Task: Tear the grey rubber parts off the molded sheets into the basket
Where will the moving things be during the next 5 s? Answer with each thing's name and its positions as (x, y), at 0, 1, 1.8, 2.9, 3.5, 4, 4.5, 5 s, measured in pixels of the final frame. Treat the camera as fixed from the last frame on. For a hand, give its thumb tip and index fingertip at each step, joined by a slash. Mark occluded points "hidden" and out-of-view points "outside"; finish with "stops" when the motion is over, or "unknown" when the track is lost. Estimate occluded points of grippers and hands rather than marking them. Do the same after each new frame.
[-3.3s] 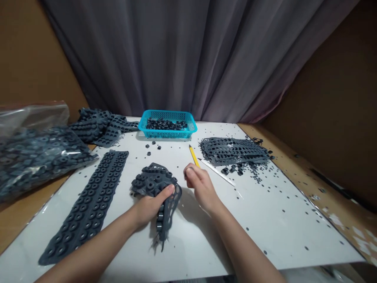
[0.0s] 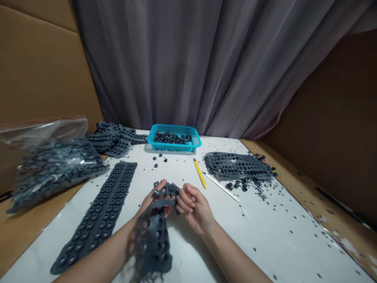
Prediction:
grey molded rubber sheet: (157, 220) (170, 217) (166, 200) (171, 211) (173, 218) (174, 212) (173, 213) (172, 215)
handful of small grey rubber parts: hidden hidden (195, 181) hidden hidden (202, 194) hidden hidden
right hand: (184, 188)/(190, 201) (172, 205)/(183, 220) (194, 185)/(192, 177) (179, 198)/(189, 212) (188, 200)/(196, 214) (196, 180)/(195, 189) (184, 191)/(189, 206) (199, 184)/(204, 199)

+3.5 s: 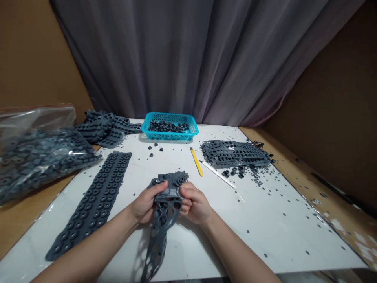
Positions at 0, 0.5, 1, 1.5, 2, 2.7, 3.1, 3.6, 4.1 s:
grey molded rubber sheet: (166, 206) (167, 200) (166, 201) (165, 204) (165, 190) (170, 203) (170, 204) stops
left hand: (170, 182)/(174, 198) (167, 176)/(169, 185) (171, 181)/(175, 191) (166, 178)/(168, 188) (175, 203)/(178, 186) (172, 178)/(181, 182) unknown
right hand: (181, 189)/(191, 202) (191, 168)/(189, 177) (178, 179)/(183, 194) (194, 172)/(199, 187) (177, 183)/(183, 193) (182, 179)/(186, 191) (195, 170)/(200, 183) (179, 178)/(184, 188) (174, 180)/(181, 192)

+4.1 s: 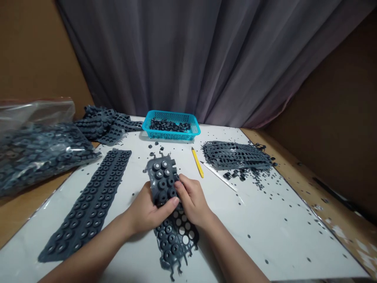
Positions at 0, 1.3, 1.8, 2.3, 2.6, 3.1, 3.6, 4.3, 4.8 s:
grey molded rubber sheet: (170, 210) (170, 213) (171, 211) (170, 210) (169, 212) (171, 216) (173, 205) (160, 183) (160, 180)
handful of small grey rubber parts: hidden hidden hidden hidden hidden hidden (198, 186) (198, 158) hidden
left hand: (177, 198)/(182, 189) (169, 176)/(173, 182) (169, 173)/(171, 177) (169, 175)/(169, 179) (174, 179)/(174, 182) (175, 180)/(178, 188) (168, 175)/(166, 179) (167, 170)/(162, 164) (166, 168)/(162, 164)
right hand: (175, 181)/(182, 194) (182, 175)/(182, 190) (178, 175)/(179, 188) (178, 181)/(181, 192) (169, 192)/(171, 199) (178, 183)/(182, 198) (198, 171)/(196, 186) (194, 144)/(190, 149) (173, 107)/(174, 107)

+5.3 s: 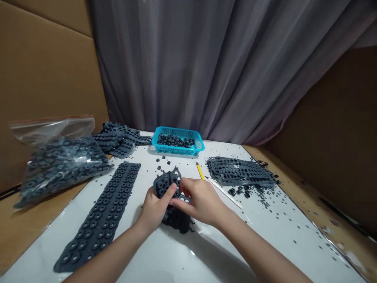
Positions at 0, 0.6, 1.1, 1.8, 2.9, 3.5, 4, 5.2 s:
grey molded rubber sheet: (172, 201) (171, 208) (169, 208) (178, 206) (174, 212) (174, 215) stops
left hand: (175, 183)/(176, 185) (177, 185)/(176, 193) (169, 183)/(172, 196) (180, 192)/(181, 197) (180, 191)/(180, 203) (169, 189)/(182, 212) (183, 192)/(180, 204) (182, 193)/(180, 203)
right hand: (173, 201)/(185, 197) (177, 198)/(186, 217) (179, 191)/(183, 210) (184, 195)/(187, 203) (192, 194)/(197, 208) (186, 214)/(201, 222) (189, 197)/(186, 216) (197, 193)/(197, 201)

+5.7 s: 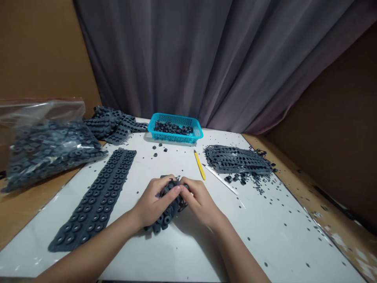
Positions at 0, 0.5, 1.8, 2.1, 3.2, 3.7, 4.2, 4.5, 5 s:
grey molded rubber sheet: (168, 204) (165, 206) (171, 195) (172, 198) (174, 199) (174, 203) (171, 204) (170, 204) (175, 214)
left hand: (180, 186)/(178, 194) (174, 179)/(169, 189) (175, 179)/(184, 183) (186, 192)/(183, 202) (179, 178)/(180, 195) (184, 190)/(182, 205) (179, 181)/(184, 188) (177, 181)/(187, 188) (182, 180)/(177, 200)
right hand: (179, 185)/(184, 197) (192, 177)/(196, 193) (179, 187)/(187, 181) (182, 192)/(194, 200) (181, 194)/(191, 198) (177, 198)/(180, 202) (182, 182)/(188, 193) (183, 179)/(192, 192) (198, 172)/(204, 187)

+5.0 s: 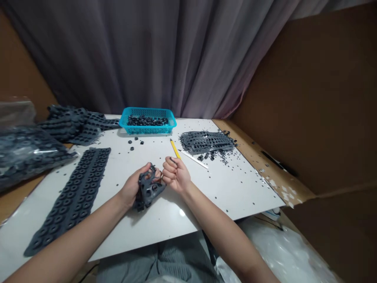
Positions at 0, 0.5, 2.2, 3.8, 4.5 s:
grey molded rubber sheet: (148, 189) (146, 184) (132, 167) (165, 193) (162, 183)
left hand: (154, 163)/(151, 179) (148, 161)/(151, 171) (176, 186)/(183, 172) unknown

